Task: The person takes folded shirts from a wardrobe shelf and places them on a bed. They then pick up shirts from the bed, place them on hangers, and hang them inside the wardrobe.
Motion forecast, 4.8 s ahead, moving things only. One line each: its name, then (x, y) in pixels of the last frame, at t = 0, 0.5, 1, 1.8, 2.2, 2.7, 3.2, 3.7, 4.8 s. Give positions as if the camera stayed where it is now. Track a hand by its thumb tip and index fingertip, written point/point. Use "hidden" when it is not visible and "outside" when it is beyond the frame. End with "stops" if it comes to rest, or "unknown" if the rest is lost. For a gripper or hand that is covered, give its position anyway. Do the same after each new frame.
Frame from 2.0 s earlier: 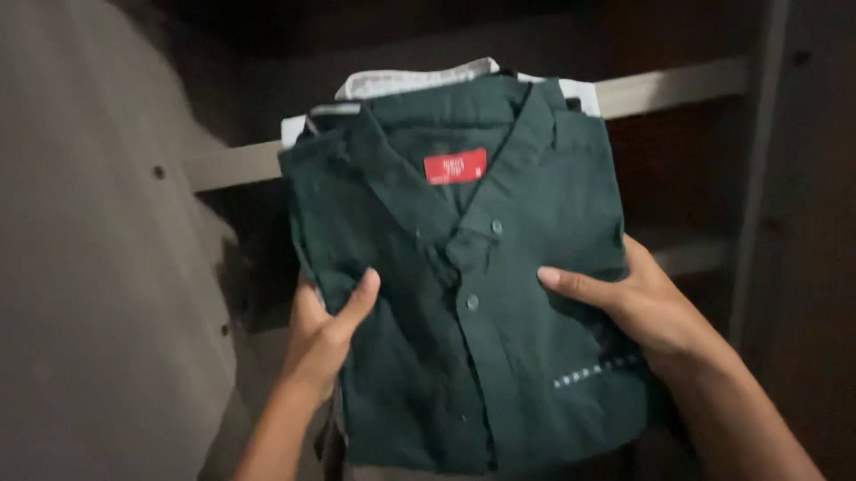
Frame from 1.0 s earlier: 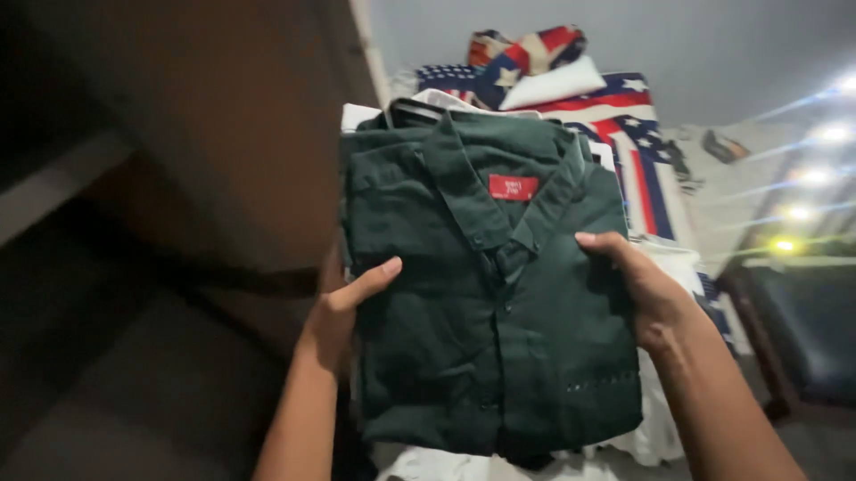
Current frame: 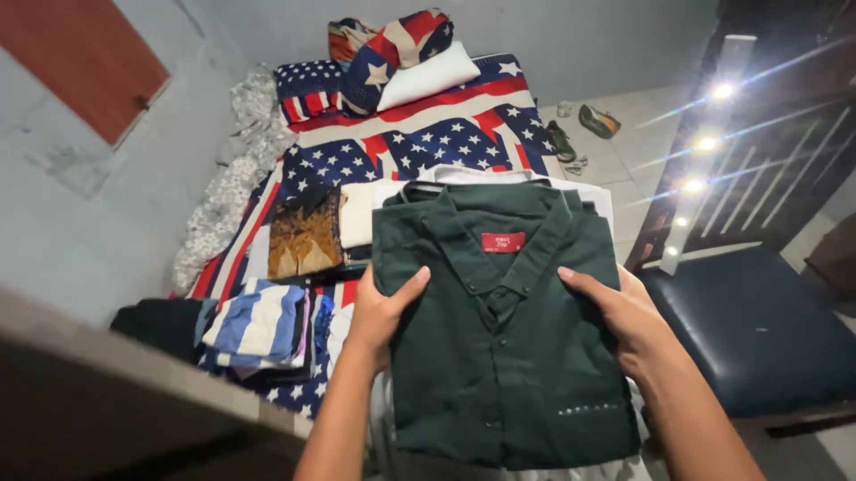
stack of folded shirts with dark green top shirt: (506, 321) (509, 250) (494, 201) (398, 144) (363, 148) (353, 157) stops
left hand: (426, 273)/(416, 255) (453, 227)/(445, 222) (446, 189)/(438, 189) (367, 143)/(364, 148) (356, 162)/(325, 139) (373, 197)/(354, 179) (458, 224)/(455, 222) (488, 243)/(474, 229) (444, 263)/(430, 241)
right hand: (566, 274)/(564, 264) (551, 222)/(551, 227) (526, 182)/(525, 192) (426, 130)/(432, 136) (391, 157)/(411, 149) (398, 195)/(402, 182) (474, 200)/(473, 193) (517, 203)/(519, 187) (490, 239)/(489, 233)

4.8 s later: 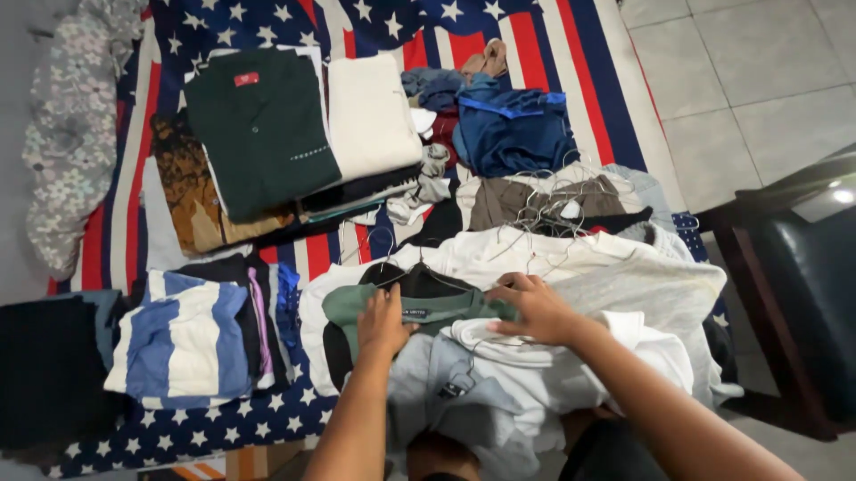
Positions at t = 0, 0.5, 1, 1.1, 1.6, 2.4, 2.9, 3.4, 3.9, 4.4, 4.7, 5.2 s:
white half-zip collared shirt: (562, 367) (564, 383) (569, 431) (577, 445) (638, 469) outside outside outside outside outside outside outside
wire hanger with green tip: hidden hidden (500, 370) (504, 377) (571, 393) (608, 386) outside (843, 308) outside hidden hidden hidden
gray hoodie: (441, 394) (441, 394) (441, 394) (441, 394) (441, 394) (441, 394) (441, 394) (441, 394) (441, 394) (441, 394) outside outside
left hand: (417, 327)/(395, 283) (435, 328)/(422, 301) (509, 423)/(486, 374) (509, 430)/(476, 378) (548, 411)/(532, 381) (566, 383)/(557, 393) (573, 433)/(569, 431) (599, 290)/(553, 240) (744, 437)/(692, 386) (487, 408)/(501, 371) (414, 464)/(441, 397) unknown
right hand: (494, 329)/(492, 305) (549, 338)/(541, 328) (531, 385)/(532, 380) (533, 391)/(532, 387) (592, 410)/(589, 406) (677, 454)/(673, 422) outside outside outside outside unknown

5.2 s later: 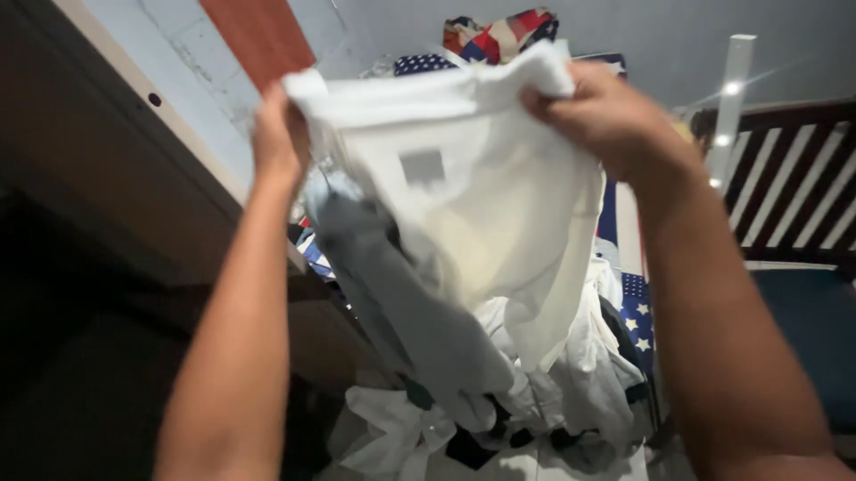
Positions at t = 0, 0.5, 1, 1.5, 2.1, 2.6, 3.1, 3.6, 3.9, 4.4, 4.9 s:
white half-zip collared shirt: (475, 200) (520, 279) (519, 341) (541, 349) (582, 354) (561, 344) (511, 345) (472, 362) (454, 377) (468, 382) (457, 374)
wire hanger with green tip: hidden hidden hidden (489, 173) (473, 177) (465, 179) (469, 208) (429, 248) (390, 254) (363, 278) (366, 272)
gray hoodie: (401, 301) (420, 397) (346, 387) (396, 380) (418, 313) stops
left hand: (278, 80)/(304, 73) (379, 306)/(388, 299) (293, 241)/(303, 243) (414, 282)/(430, 250) (542, 337)/(541, 282) (491, 311)/(519, 310) (335, 272)/(304, 276) (320, 278)/(308, 267) (286, 312)/(272, 296) (273, 323)/(261, 323) (257, 330)/(252, 334)
right hand: (523, 94)/(508, 89) (520, 168)/(506, 159) (535, 274)/(526, 263) (531, 244)/(519, 238) (574, 248)/(557, 238) (555, 251)/(538, 250) (543, 285)/(528, 270) (515, 316)/(509, 302) (494, 291)/(478, 283) (481, 315)/(474, 308) (486, 310)/(478, 308)

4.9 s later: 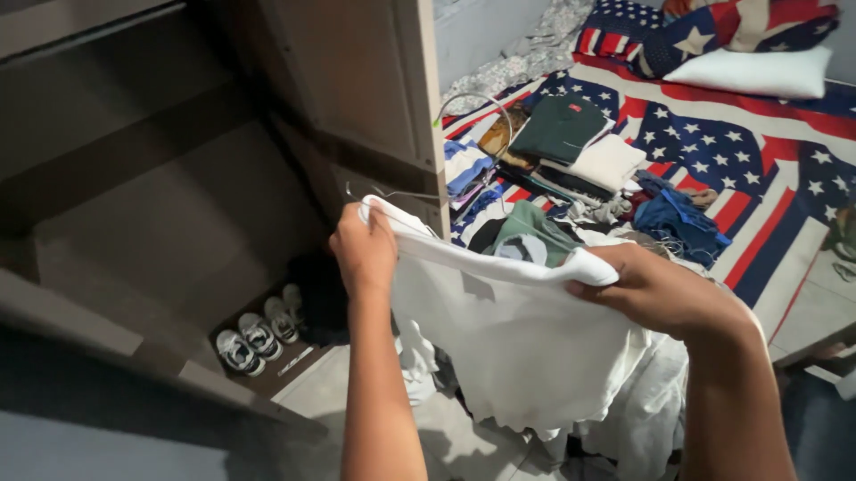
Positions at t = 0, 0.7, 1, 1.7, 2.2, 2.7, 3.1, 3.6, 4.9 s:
white half-zip collared shirt: (515, 334) (510, 340) (520, 351) (511, 336) (518, 344) (402, 305) (297, 331) (215, 356) (259, 275)
wire hanger with green tip: (484, 200) (468, 211) (473, 229) (482, 209) (489, 195) (382, 141) (214, 183) (101, 152) (159, 205)
left hand: (374, 204)/(369, 207) (336, 213)/(340, 213) (353, 218)/(355, 203) (360, 194)/(361, 181) (483, 244)/(444, 190) (383, 261)/(386, 231) (229, 269)/(232, 246) (149, 255)/(66, 216) (126, 277)/(111, 252)
right hand: (576, 293)/(569, 288) (574, 315)/(565, 308) (566, 308)/(558, 295) (570, 302)/(530, 285) (533, 263)/(513, 246) (366, 226)/(364, 181) (234, 233)/(238, 200) (242, 252)/(234, 206) (336, 129)/(355, 129)

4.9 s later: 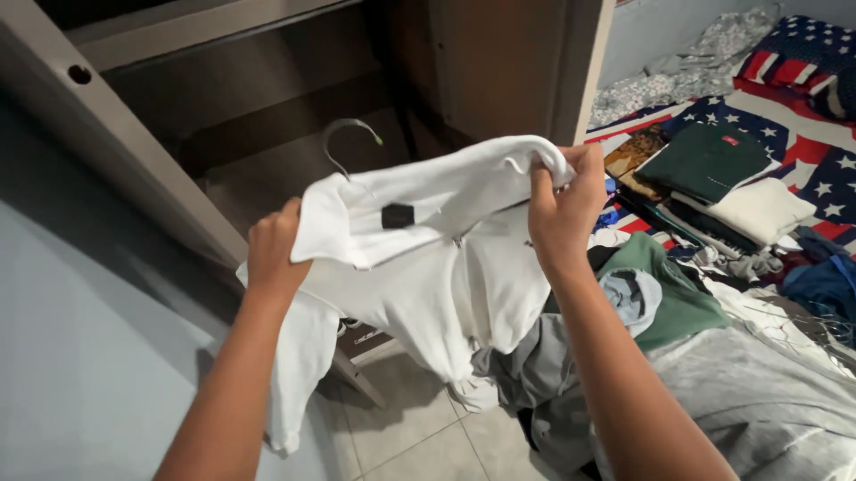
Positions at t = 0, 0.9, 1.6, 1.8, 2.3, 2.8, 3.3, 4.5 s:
white half-zip collared shirt: (421, 274) (445, 275) (458, 261) (468, 260) (484, 287) (503, 312) (514, 315) (435, 307)
wire hanger with green tip: (354, 187) (384, 142) (410, 144) (416, 126) (482, 153) (537, 179) (495, 182) (367, 204)
left hand: (314, 240)/(311, 217) (333, 156)/(319, 169) (344, 154)/(328, 157) (374, 154)/(359, 161) (436, 170)/(419, 180) (416, 222)/(441, 193) (395, 233)/(398, 207) (352, 238)/(335, 216)
right hand: (538, 159)/(557, 162) (558, 204)/(548, 166) (631, 196)/(628, 154) (584, 211)/(603, 169) (587, 204)/(592, 186) (573, 194)/(583, 191) (590, 252)/(602, 222) (452, 230)/(471, 227)

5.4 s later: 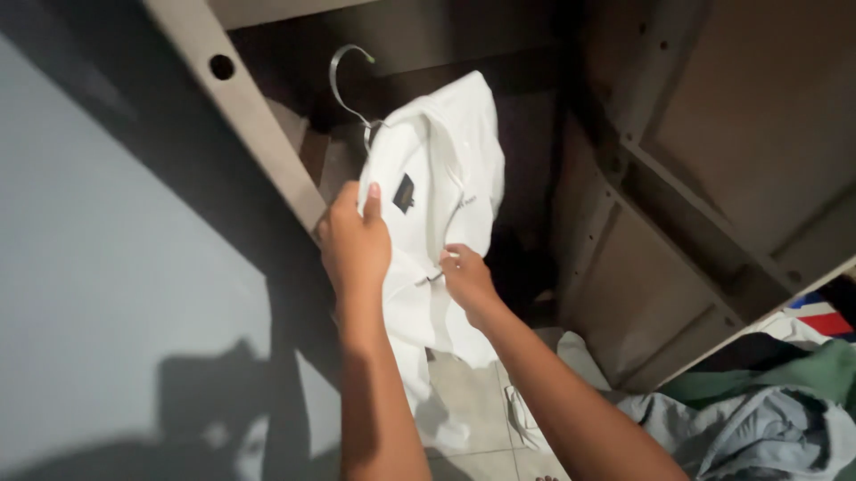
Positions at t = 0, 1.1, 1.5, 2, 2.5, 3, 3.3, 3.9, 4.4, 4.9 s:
white half-zip collared shirt: (428, 240) (427, 259) (420, 257) (443, 318) (450, 322) (451, 331) (451, 327) (458, 323) (408, 312) (400, 297)
wire hanger with green tip: (372, 136) (351, 145) (358, 152) (415, 182) (423, 202) (449, 223) (434, 219) (421, 225) (370, 189) (390, 168)
left hand: (377, 188)/(371, 202) (353, 193)/(345, 201) (355, 202)/(345, 203) (393, 236)/(425, 226) (436, 227)/(427, 230) (446, 257)/(440, 260) (441, 256)/(432, 260) (434, 264)/(420, 266) (405, 236)/(398, 224) (378, 213)/(393, 218)
right hand: (445, 254)/(445, 250) (461, 252)/(463, 263) (476, 243)/(475, 249) (448, 251)/(455, 247) (441, 247)/(450, 234) (457, 272)/(465, 273) (478, 272)/(483, 277) (480, 305)/(483, 303) (448, 281)/(450, 276) (467, 219)/(472, 173)

